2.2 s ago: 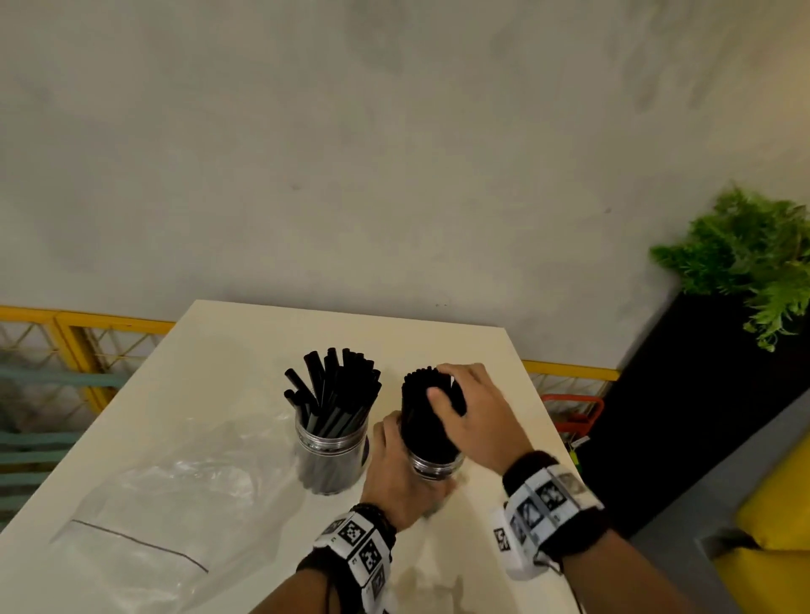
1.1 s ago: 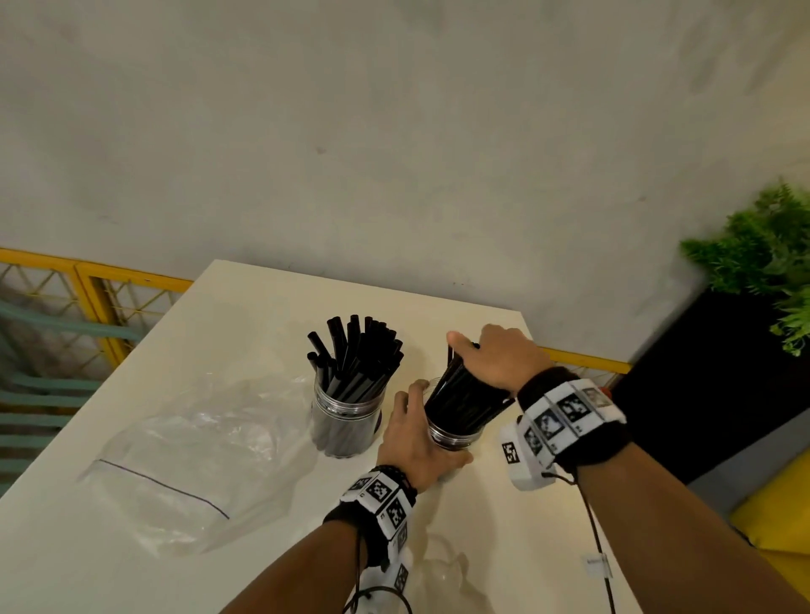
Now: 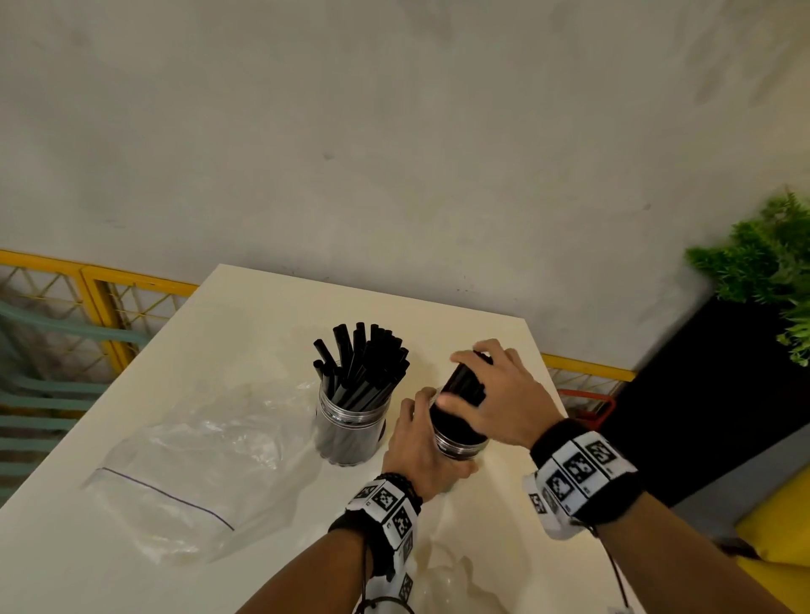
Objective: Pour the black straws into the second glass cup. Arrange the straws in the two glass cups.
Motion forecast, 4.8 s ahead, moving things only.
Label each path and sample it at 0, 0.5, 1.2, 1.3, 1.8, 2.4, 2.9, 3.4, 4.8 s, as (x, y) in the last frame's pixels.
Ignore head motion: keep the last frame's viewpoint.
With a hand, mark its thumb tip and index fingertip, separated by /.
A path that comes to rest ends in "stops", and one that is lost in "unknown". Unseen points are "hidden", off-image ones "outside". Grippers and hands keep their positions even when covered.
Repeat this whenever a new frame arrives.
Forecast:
right hand: (440, 403)/(447, 366) (457, 348)/(464, 329) (445, 378)/(460, 384) (456, 349)/(467, 372) (479, 342)/(477, 339) (463, 369)/(463, 373) (443, 356)/(446, 339) (447, 376)/(457, 380) (456, 357)/(467, 360)

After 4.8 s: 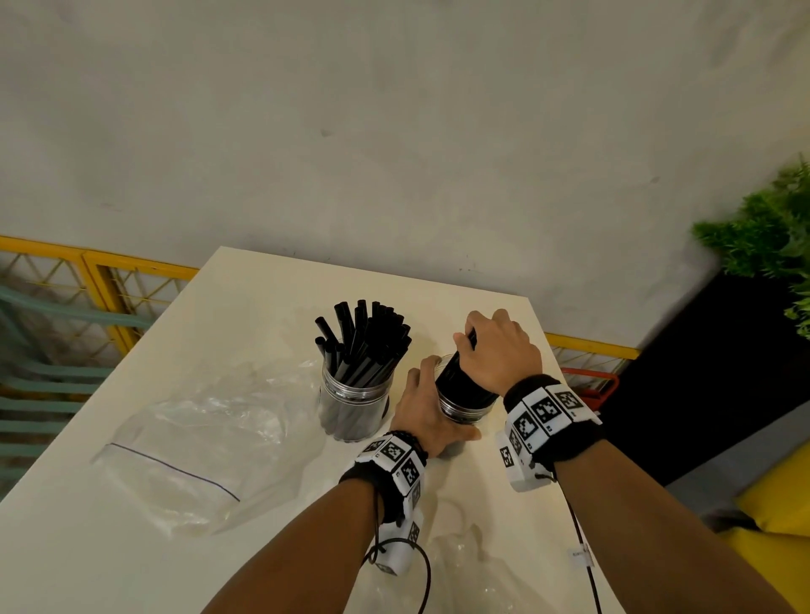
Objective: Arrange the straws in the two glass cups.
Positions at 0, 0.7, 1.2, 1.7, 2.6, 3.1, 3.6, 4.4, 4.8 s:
bunch of thin black straws: (470, 375) (465, 353) stops
bunch of thick black straws: (363, 344) (363, 344) (349, 345) (381, 344) (373, 351) stops
clear glass cup: (353, 405) (353, 405) (352, 395) (364, 393) (360, 401) stops
left hand: (479, 433)/(441, 357) (367, 450)/(346, 458) (379, 413)/(333, 362) (379, 413)/(354, 373) (379, 413)/(354, 361) stops
right hand: (458, 333)/(469, 337) (410, 356)/(433, 379) (325, 327)/(343, 307) (360, 274)/(401, 280) (346, 300)/(351, 310) (346, 313)/(372, 307) (347, 313)/(371, 325) (344, 344)/(355, 352) (346, 319)/(369, 308)

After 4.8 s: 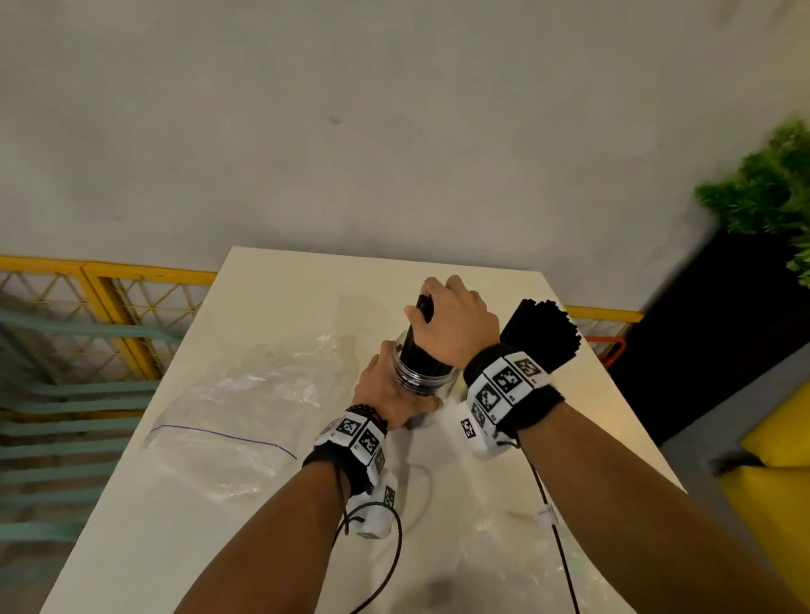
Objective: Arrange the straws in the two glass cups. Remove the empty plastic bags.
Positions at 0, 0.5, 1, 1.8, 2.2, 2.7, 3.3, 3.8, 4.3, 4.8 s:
left hand: (442, 400)/(407, 353) (441, 400)/(409, 347) (441, 403)/(408, 355) (440, 404)/(407, 355) (437, 402)/(407, 348) (435, 400)/(404, 349) (434, 404)/(405, 350) (436, 400)/(407, 349) (434, 402)/(408, 348) (438, 404)/(390, 326)
right hand: (405, 309)/(421, 296) (383, 305)/(414, 299) (404, 301)/(412, 314) (405, 308)/(418, 309) (438, 265)/(445, 273) (410, 307)/(415, 307) (441, 274)/(439, 293) (408, 302)/(412, 303) (434, 270)/(424, 281) (429, 278)/(427, 278)

